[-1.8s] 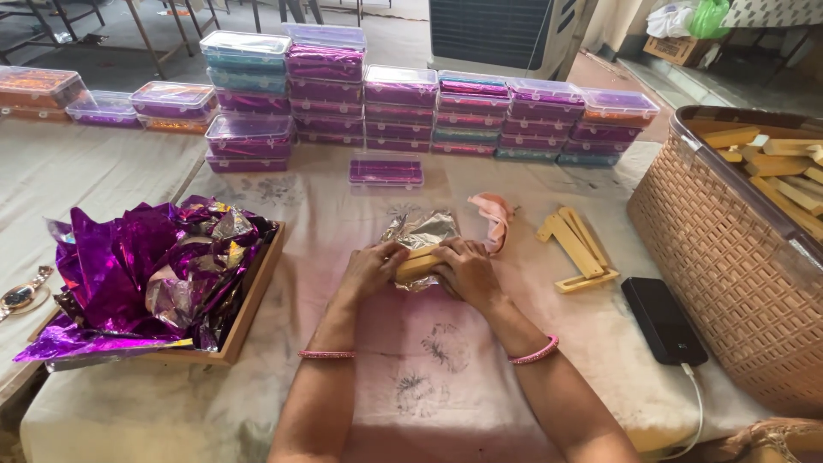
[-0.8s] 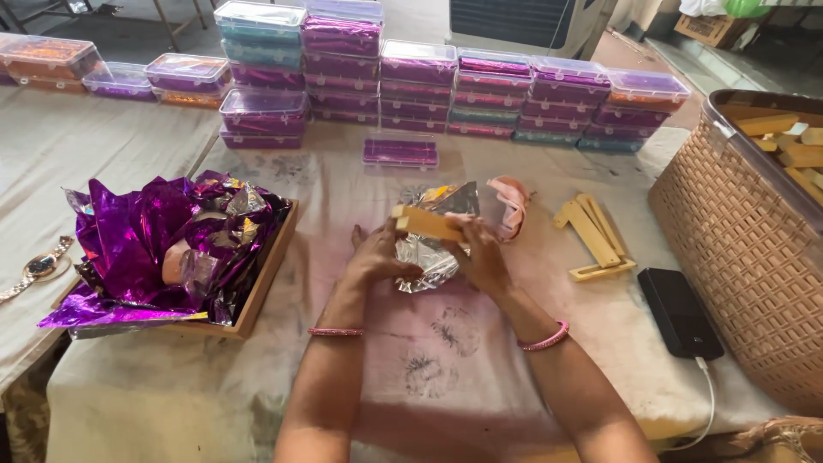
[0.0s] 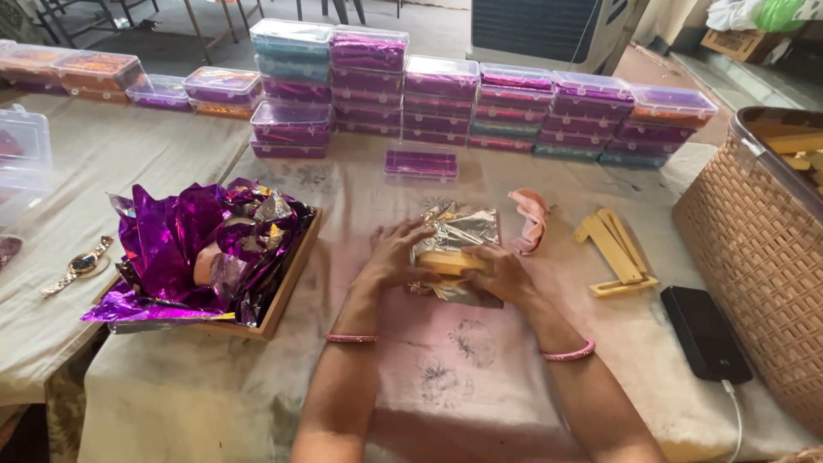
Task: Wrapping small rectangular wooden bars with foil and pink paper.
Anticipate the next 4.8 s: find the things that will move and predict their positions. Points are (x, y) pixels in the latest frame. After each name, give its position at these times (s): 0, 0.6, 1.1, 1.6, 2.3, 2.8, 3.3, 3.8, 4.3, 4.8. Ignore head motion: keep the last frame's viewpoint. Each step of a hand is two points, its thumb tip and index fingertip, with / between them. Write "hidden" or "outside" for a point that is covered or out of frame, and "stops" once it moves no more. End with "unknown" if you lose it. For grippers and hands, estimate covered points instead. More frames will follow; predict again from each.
pale pink cloth: (530, 219) (567, 222) (455, 224) (490, 244) (560, 238) stops
left hand: (436, 288)/(430, 227) (435, 275)/(437, 252) (432, 274)/(432, 239) (435, 274)/(436, 250) (438, 274)/(435, 252) (438, 272)/(438, 251) (445, 270)/(442, 251) (431, 266)/(426, 250) (426, 256)/(419, 253) (427, 253)/(430, 248)
right hand: (464, 275)/(463, 251) (540, 245)/(542, 228) (461, 259)/(462, 249) (491, 255)/(495, 256) (483, 248)/(484, 231) (459, 301)/(467, 267) (473, 279)/(475, 274) (473, 270)/(485, 261) (479, 260)/(487, 262) (477, 259)/(483, 259)

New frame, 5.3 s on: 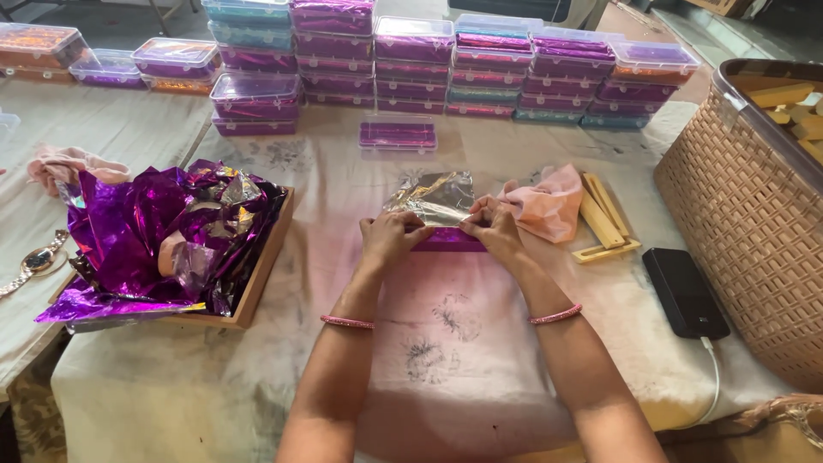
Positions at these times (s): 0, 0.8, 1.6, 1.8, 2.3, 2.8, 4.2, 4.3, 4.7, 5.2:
left hand: (432, 230)/(422, 227) (428, 232)/(419, 228) (437, 236)/(427, 216) (449, 266)/(439, 242) (434, 250)/(435, 225) (431, 249)/(433, 230) (439, 254)/(424, 239) (443, 246)/(425, 234) (433, 235)/(426, 226) (421, 231)/(425, 228)
right hand: (461, 225)/(470, 214) (443, 251)/(443, 231) (446, 251)/(446, 230) (447, 249)/(446, 230) (450, 234)/(447, 227) (471, 211)/(475, 208) (445, 244)/(439, 229) (445, 244)/(441, 229) (457, 224)/(452, 219) (476, 211)/(478, 211)

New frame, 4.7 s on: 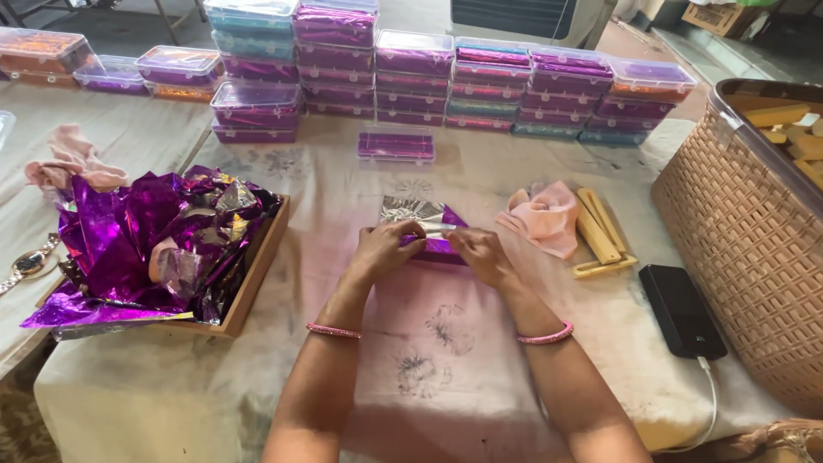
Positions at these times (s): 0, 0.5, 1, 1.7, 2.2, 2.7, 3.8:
silver and purple foil sheet: (426, 228) (432, 234) (428, 233) (430, 232) (432, 237) stops
left hand: (426, 244)/(420, 235) (415, 241)/(419, 238) (413, 241)/(414, 238) (425, 265)/(425, 234) (421, 258)/(424, 231) (422, 243)/(421, 236) (422, 239)/(418, 236)
right hand: (451, 234)/(446, 229) (470, 222)/(473, 222) (442, 260)/(438, 248) (446, 246)/(439, 236) (453, 235)/(447, 233) (468, 227)/(476, 220) (462, 216)/(464, 218)

